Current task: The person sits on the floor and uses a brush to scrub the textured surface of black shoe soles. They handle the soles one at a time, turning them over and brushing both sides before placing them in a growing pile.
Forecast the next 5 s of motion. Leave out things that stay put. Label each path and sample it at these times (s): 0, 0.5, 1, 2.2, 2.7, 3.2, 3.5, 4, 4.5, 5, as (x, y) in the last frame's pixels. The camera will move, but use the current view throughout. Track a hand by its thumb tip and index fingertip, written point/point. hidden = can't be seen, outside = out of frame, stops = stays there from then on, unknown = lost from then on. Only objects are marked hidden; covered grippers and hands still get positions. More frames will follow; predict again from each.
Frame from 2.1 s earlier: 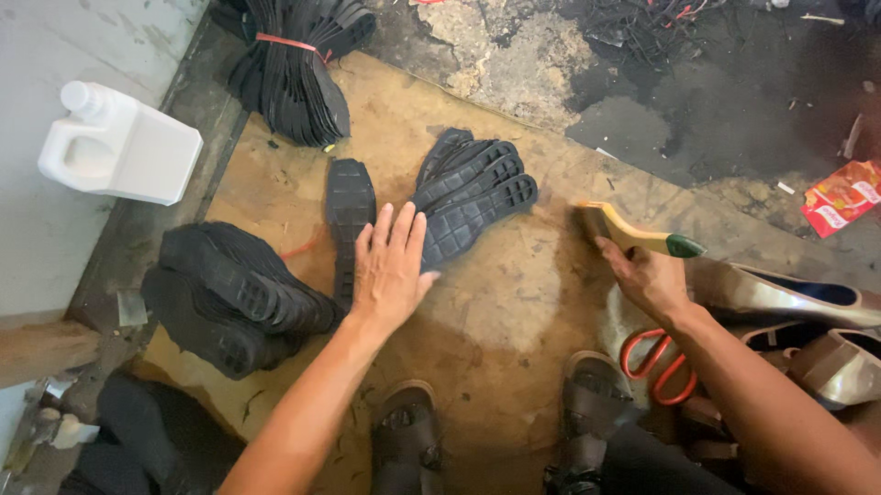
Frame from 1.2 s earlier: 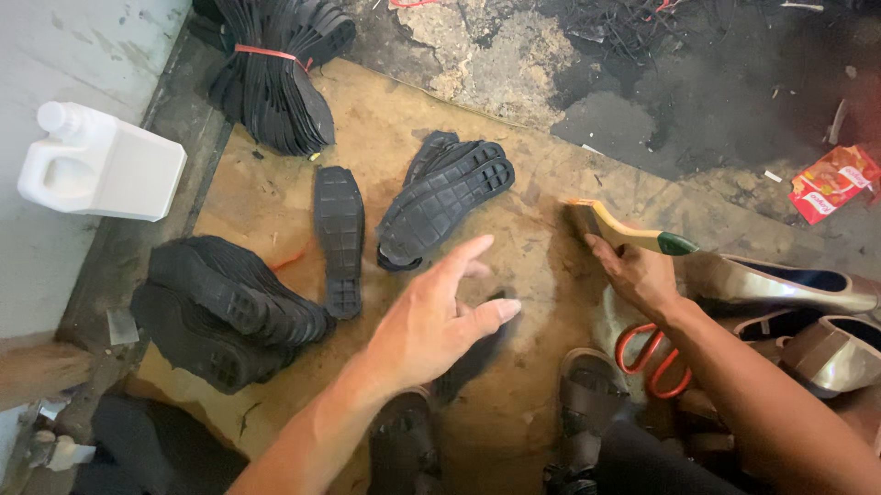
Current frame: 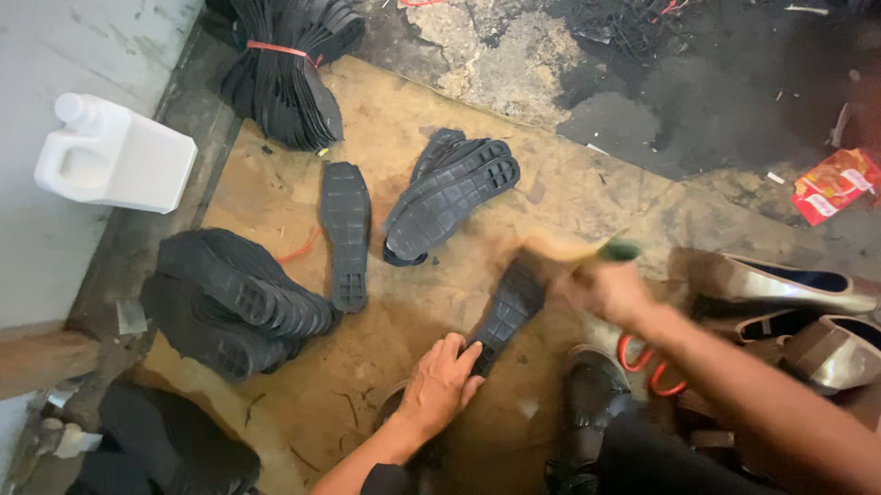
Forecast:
wide paintbrush with green-tipped wooden handle: (573, 257) (568, 282) (530, 333) (533, 349) (525, 376) (515, 416) (513, 412) (516, 299) (517, 317) (525, 325)
black rubber shoe sole: (505, 312) (515, 300) (528, 282) (529, 285) (532, 288) (573, 283) (561, 253) (509, 268) (508, 274) (519, 274)
left hand: (477, 382)/(479, 345) (474, 345)/(464, 327) (458, 336)/(461, 326) (447, 331)/(459, 322) (472, 340)/(467, 320) (514, 324)/(521, 300) (475, 318)/(483, 305) (470, 367)/(471, 336) (455, 334)/(463, 325) (445, 326)/(457, 321)
right hand: (561, 275)/(570, 268) (542, 305)/(548, 304) (526, 370)/(521, 355) (534, 373)/(538, 360) (525, 417)/(544, 409) (535, 445)/(554, 433) (534, 444)/(551, 431) (517, 319)/(507, 296) (517, 329)/(521, 315) (520, 365)/(525, 358)

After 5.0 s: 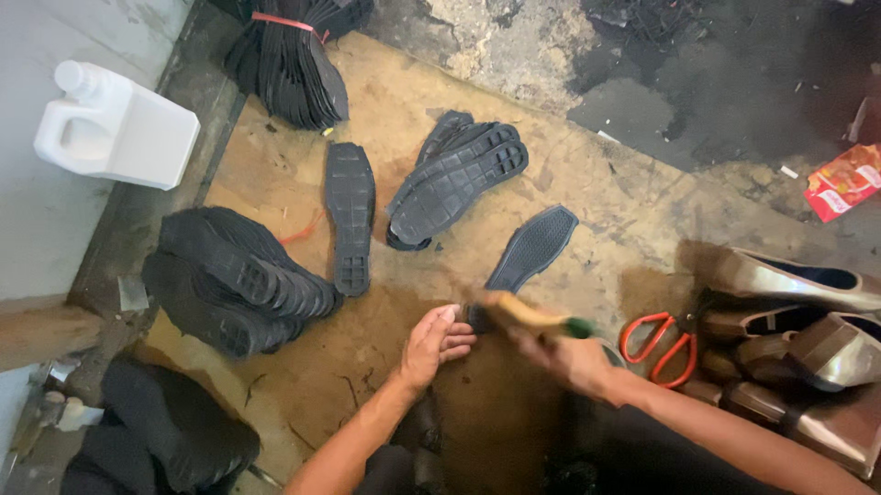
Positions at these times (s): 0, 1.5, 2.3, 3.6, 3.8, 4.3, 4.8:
wide paintbrush with green-tipped wooden handle: (527, 315) (572, 289) (552, 279) (619, 177) (544, 277) (523, 319) (605, 191)
black rubber shoe sole: (523, 263) (534, 242) (520, 227) (509, 276) (507, 271) (523, 268) (515, 275)
left hand: (446, 313)/(459, 309) (517, 365)/(507, 314) (491, 326)/(491, 295) (471, 333)/(466, 303) (462, 324)/(466, 307) (456, 313)/(466, 307) (464, 325)/(466, 306)
right hand: (521, 354)/(526, 348) (547, 297)/(536, 293) (537, 291)/(518, 286) (572, 199)/(577, 195) (509, 302)/(522, 296) (506, 363)/(523, 362) (567, 214)/(588, 225)

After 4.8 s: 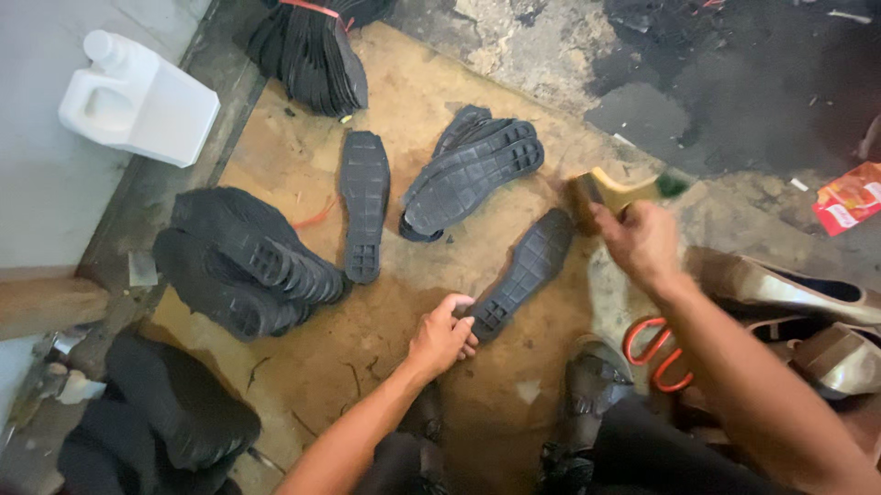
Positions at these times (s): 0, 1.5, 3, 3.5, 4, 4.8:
wide paintbrush with green-tipped wooden handle: (619, 194) (615, 217) (624, 241) (627, 243) (626, 243) (527, 316)
black rubber shoe sole: (523, 274) (510, 288) (367, 200) stops
black rubber shoe sole: (474, 184) (474, 184) (474, 184) (475, 190) (494, 317) (522, 270)
left hand: (470, 321)/(473, 302) (452, 329)/(464, 323) (380, 271)/(365, 250) (432, 232)/(412, 215) (530, 267)/(534, 240) (471, 356)/(490, 333)
right hand: (580, 215)/(600, 227) (583, 243)/(584, 240) (595, 252)/(610, 260) (596, 253)/(611, 256) (595, 250)/(609, 257) (533, 326)/(528, 306)

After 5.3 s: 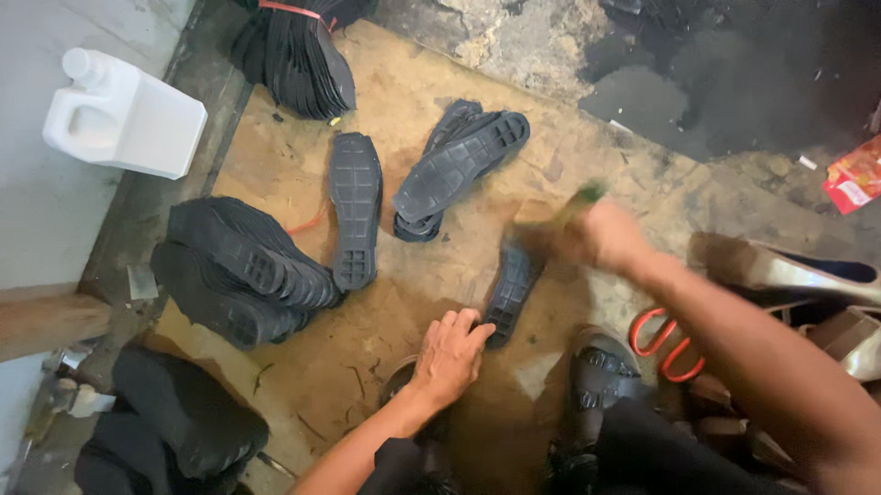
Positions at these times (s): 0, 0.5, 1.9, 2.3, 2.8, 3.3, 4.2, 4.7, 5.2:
wide paintbrush with green-tipped wooden handle: (555, 223) (543, 306) (530, 326) (522, 331) (526, 270) (639, 204) (656, 193) (648, 153) (507, 305)
black rubber shoe sole: (513, 285) (528, 257) (530, 258) (524, 278) (518, 282) (522, 271) (513, 252) (513, 251) (515, 240)
left hand: (479, 345)/(491, 328) (474, 332)/(489, 297) (468, 307)/(489, 295) (470, 394)/(474, 383) (471, 395)/(473, 385) (498, 338)/(504, 301) (483, 352)/(479, 326) (480, 336)/(471, 306) (444, 299)/(449, 285)
right hand: (561, 232)/(563, 226) (534, 344)/(530, 330) (536, 355)/(542, 345) (536, 337)/(530, 323) (565, 268)/(564, 259) (600, 209)/(614, 202) (610, 210)/(609, 201) (598, 179)/(603, 184) (516, 325)/(511, 314)

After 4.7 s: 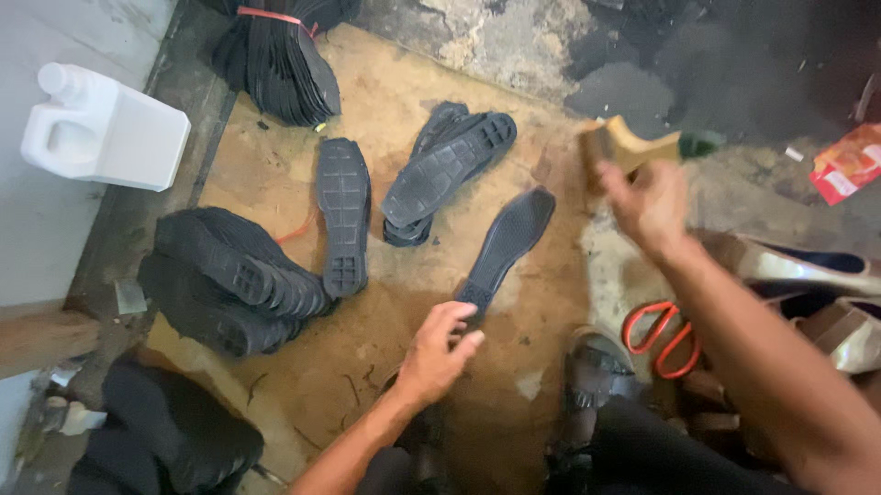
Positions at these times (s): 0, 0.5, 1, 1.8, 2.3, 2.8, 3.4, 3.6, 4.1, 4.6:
wide paintbrush with green-tipped wooden handle: (636, 150) (500, 306) (504, 354) (520, 323) (553, 252) (506, 339) (637, 217) (640, 219) (643, 220) (544, 268)
black rubber shoe sole: (505, 252) (507, 241) (506, 245) (529, 289) (507, 287) (518, 282) (382, 214) (347, 213) (345, 200) (345, 205)
left hand: (473, 339)/(464, 309) (436, 302)/(442, 288) (469, 308)/(459, 282) (453, 326)/(464, 315) (458, 332)/(463, 321) (455, 334)/(465, 325) (341, 281)/(342, 251) (337, 271)/(322, 246) (372, 269)/(346, 222) (406, 241)/(376, 189)
right hand: (587, 177)/(593, 182) (509, 326)/(504, 315) (507, 383)/(504, 366) (507, 354)/(497, 339) (545, 285)/(543, 274) (510, 354)/(507, 331) (605, 226)/(618, 219) (606, 228)/(618, 224) (605, 229)/(616, 234) (536, 293)/(538, 275)

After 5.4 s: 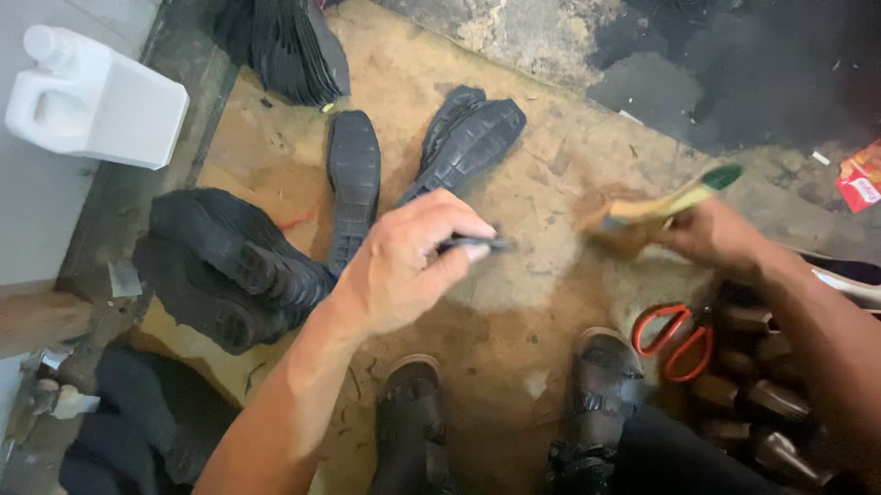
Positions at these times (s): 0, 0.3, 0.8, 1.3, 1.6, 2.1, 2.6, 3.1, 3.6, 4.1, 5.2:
wide paintbrush with green-tipped wooden handle: (654, 210) (655, 179) (636, 182) (512, 317) (587, 190) (582, 209) (513, 356) (536, 320) (525, 346) (526, 387) (518, 397)
black rubber shoe sole: (472, 243) (485, 321) (490, 286) (510, 275) (510, 282) (505, 291) (508, 278) (508, 278) (510, 275) (506, 287) (632, 187)
left hand: (469, 253)/(480, 238) (511, 276)/(519, 231) (479, 362)/(493, 334) (483, 370)/(497, 345) (485, 372)/(497, 346) (467, 313)/(487, 281) (465, 300)/(498, 267) (466, 294)/(496, 265) (463, 299)/(495, 270) (463, 298)/(494, 269) (479, 283)/(492, 254)
right hand: (642, 237)/(630, 213) (641, 208)/(660, 210) (609, 220)/(618, 225) (532, 326)/(523, 305) (570, 226)/(578, 230) (556, 243)/(560, 240) (523, 377)/(537, 372) (532, 367)/(544, 367) (533, 385)/(543, 380) (538, 396)/(552, 390) (539, 433)/(563, 416)

